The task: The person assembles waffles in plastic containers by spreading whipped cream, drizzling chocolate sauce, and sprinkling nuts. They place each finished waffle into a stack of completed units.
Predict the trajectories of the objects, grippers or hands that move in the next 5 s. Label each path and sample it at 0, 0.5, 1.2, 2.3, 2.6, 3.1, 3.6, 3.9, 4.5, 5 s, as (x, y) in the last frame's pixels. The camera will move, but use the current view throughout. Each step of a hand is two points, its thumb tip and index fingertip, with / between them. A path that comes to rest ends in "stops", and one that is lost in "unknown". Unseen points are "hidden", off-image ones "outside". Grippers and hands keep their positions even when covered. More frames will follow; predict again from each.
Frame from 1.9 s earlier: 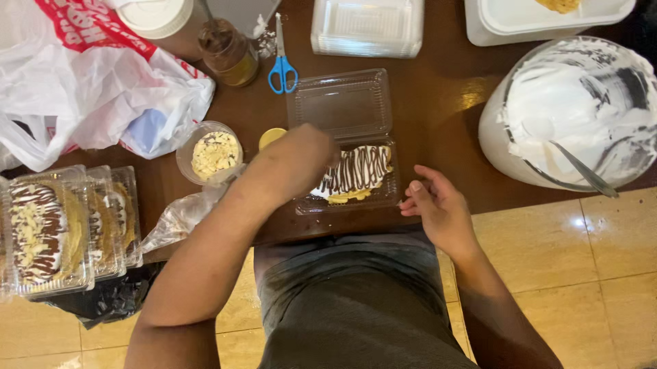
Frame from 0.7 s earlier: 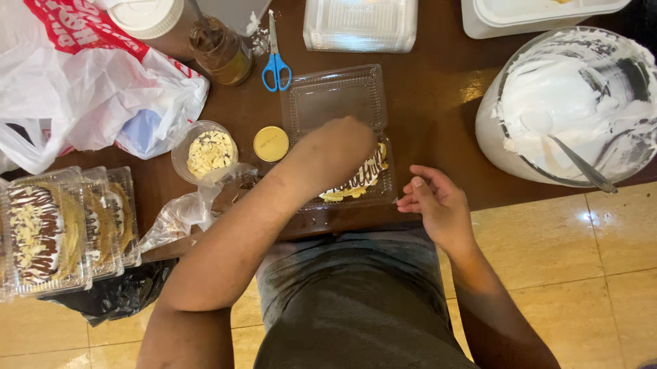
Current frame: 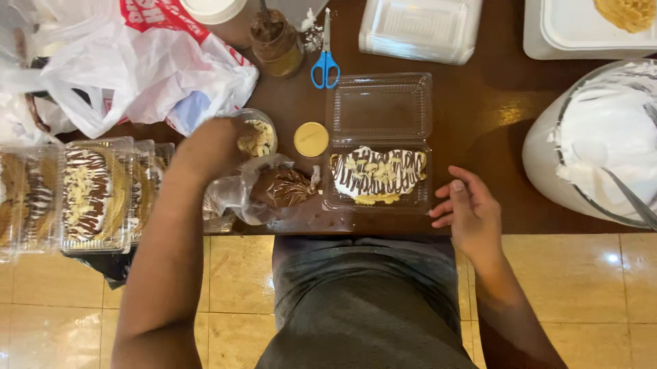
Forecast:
clear clamshell container with decorated waffle: (378, 159) (378, 159) (378, 159) (383, 154) (379, 149) (383, 153) (389, 167) (379, 172) (391, 179) (389, 177)
left hand: (247, 152)/(258, 131) (249, 131)/(255, 124) (411, 154)/(414, 155) (251, 143)/(255, 141) (250, 147)/(256, 131) (277, 144)/(286, 134) (329, 143)/(331, 129) (334, 194)/(333, 179) (342, 207)/(331, 182) (348, 211)/(332, 182)
right hand: (456, 182)/(451, 169) (458, 183)/(453, 171) (457, 180)/(450, 169) (430, 108)/(431, 97) (430, 104)/(429, 94) (433, 107)/(432, 96) (444, 138)/(436, 126) (441, 180)/(435, 168) (451, 210)/(453, 184) (446, 207)/(447, 182)

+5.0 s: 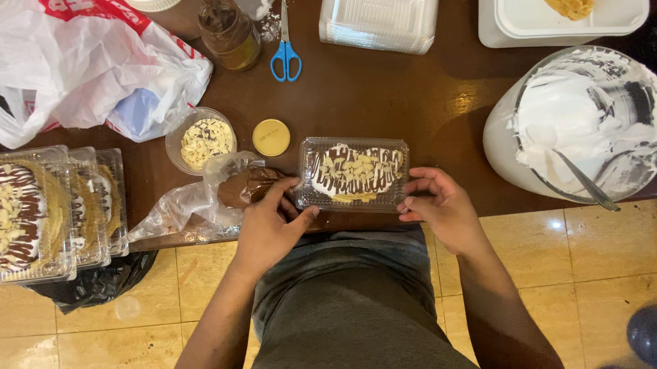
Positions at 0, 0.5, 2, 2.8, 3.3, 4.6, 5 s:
clear clamshell container with decorated waffle: (353, 174) (355, 174) (101, 226) outside stops
plastic piping bag of chocolate: (226, 193) (226, 193) (226, 193) (226, 193) (254, 171) (368, 84) (368, 84)
gold jar lid: (271, 137) (271, 137) (271, 137) (271, 137) (280, 127) (390, 86) (390, 86)
left hand: (313, 212)/(294, 182) (292, 210)/(270, 179) (134, 295)/(109, 283) (141, 284)/(113, 273) (271, 204)/(267, 175) (419, 64)/(422, 48) (423, 68)/(423, 61)
right hand: (410, 200)/(410, 175) (410, 200)/(410, 176) (231, 168)/(206, 131) (225, 155)/(208, 132) (412, 24)/(435, 21) (423, 76)/(423, 57) (424, 75)/(424, 58)

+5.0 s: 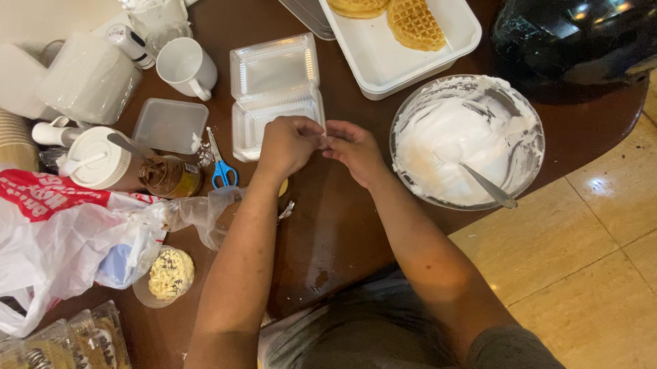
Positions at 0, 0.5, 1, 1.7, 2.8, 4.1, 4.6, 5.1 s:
clear plastic clamshell container: (277, 97) (281, 96) (268, 110) (268, 105) (265, 109) hidden (271, 270) (302, 281)
left hand: (319, 139)/(317, 134) (322, 140)/(320, 133) (293, 111)/(289, 108) (290, 127)/(291, 121) (299, 130)/(300, 126) unknown
right hand: (330, 139)/(325, 126) (327, 137)/(329, 121) (310, 127)/(307, 122) (304, 127)/(301, 122) (307, 134)/(304, 134) (324, 128)/(321, 133) (364, 229)/(330, 200) (368, 257)/(353, 259)

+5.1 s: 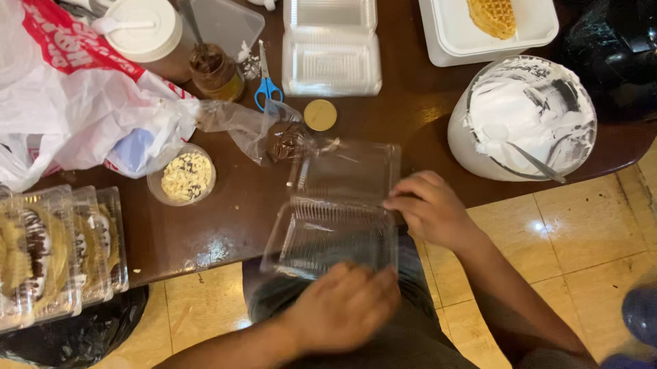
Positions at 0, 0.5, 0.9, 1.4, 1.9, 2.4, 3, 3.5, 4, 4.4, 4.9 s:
clear plastic clamshell container: (337, 210) (331, 209) (353, 203) (331, 191) (331, 193) (331, 182) (307, 160) (332, 182) (331, 190) (330, 191) (330, 202)
half-round waffle: outside outside outside outside outside outside (321, 194) (315, 215) (305, 221) (323, 210) (323, 210)
left hand: (381, 310)/(393, 291) (306, 210)/(289, 183) (320, 189)/(321, 172) (295, 199)/(294, 187) (295, 196)/(294, 182) (286, 182)/(287, 165) (287, 183)/(284, 165) (292, 188)/(302, 175) (296, 187)/(307, 174) (297, 231)/(268, 170) (293, 223)/(262, 170)
right hand: (400, 208)/(390, 204) (382, 210)/(368, 202) (462, 53)/(464, 25) outside outside outside (325, 242)/(310, 232) (327, 242)/(302, 229) (322, 246)/(299, 221) (373, 219)/(371, 188) (370, 205)/(365, 176)

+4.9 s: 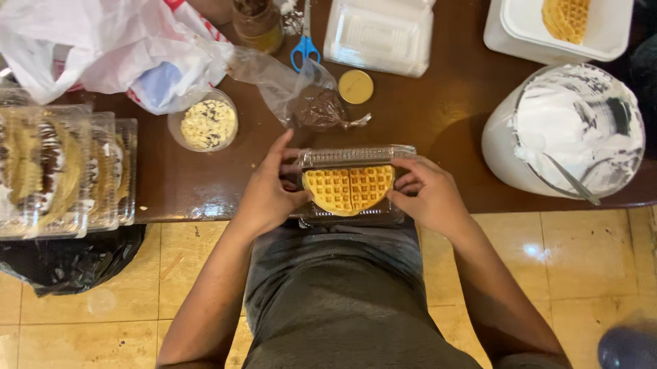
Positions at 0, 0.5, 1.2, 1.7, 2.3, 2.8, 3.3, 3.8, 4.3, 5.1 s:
clear plastic clamshell container: (351, 182) (339, 172) (342, 175) (329, 166) (337, 164) (340, 154) (377, 120) (361, 96) (342, 94) (347, 91)
half-round waffle: (348, 189) (348, 189) (348, 189) (348, 189) (348, 189) (352, 189) (404, 146) (386, 126) (369, 120) (373, 121)
metal spoon: (570, 177) (570, 177) (565, 174) (592, 114) (618, 150) (570, 181) (624, 151) (440, 142) (411, 138) (431, 135)
left hand: (308, 196)/(287, 133) (240, 175)/(229, 166) (287, 165)/(284, 151) (293, 150)/(298, 149) (305, 164)/(300, 164) (301, 160)/(306, 169) (337, 127)/(345, 129) (323, 113)/(333, 120) (307, 112)/(318, 117) (310, 111)/(321, 119)
right hand: (391, 194)/(392, 162) (395, 182)/(402, 143) (580, 184)/(606, 217) (610, 123)/(614, 120) (655, 157)/(648, 150) (603, 190)/(595, 196) (634, 177)/(625, 178) (469, 170)/(469, 164) (438, 164)/(442, 155) (459, 162)/(455, 151)

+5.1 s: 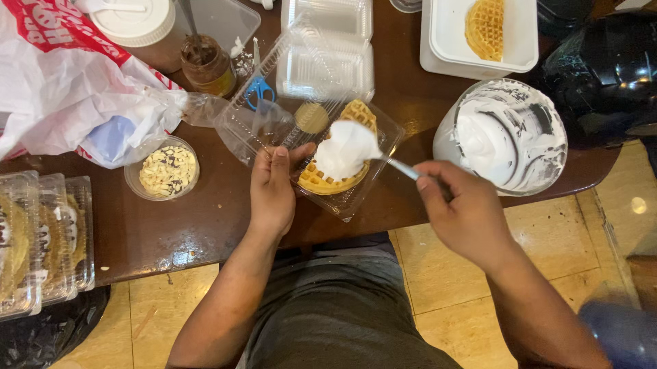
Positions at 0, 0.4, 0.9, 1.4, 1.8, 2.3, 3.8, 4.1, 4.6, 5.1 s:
clear plastic clamshell container: (313, 128) (314, 129) (314, 129) (314, 131) (310, 131) (312, 134) (342, 140) (343, 138) stops
half-round waffle: (339, 154) (341, 148) (343, 149) (338, 153) (337, 150) (341, 155) (367, 164) (367, 164) (375, 162) (375, 161)
metal spoon: (392, 162) (370, 182) (358, 184) (368, 165) (371, 179) (386, 172) (546, 148) (513, 176) (568, 169) (456, 152)
left hand: (280, 149)/(292, 155) (279, 148)/(291, 153) (281, 154)/(290, 156) (279, 155)/(288, 156) (282, 156)/(292, 158) (283, 156)/(294, 159) (308, 150)/(317, 152) (304, 151)/(313, 154) (315, 148)/(324, 153) (311, 147)/(324, 154)
right hand: (421, 183)/(416, 172) (398, 197)/(395, 182) (385, 205)/(385, 189) (400, 188)/(399, 171) (404, 196)/(400, 186) (417, 186)/(415, 175) (576, 166)/(568, 161) (536, 181)/(529, 180) (595, 184)/(591, 181) (494, 189)/(491, 175)

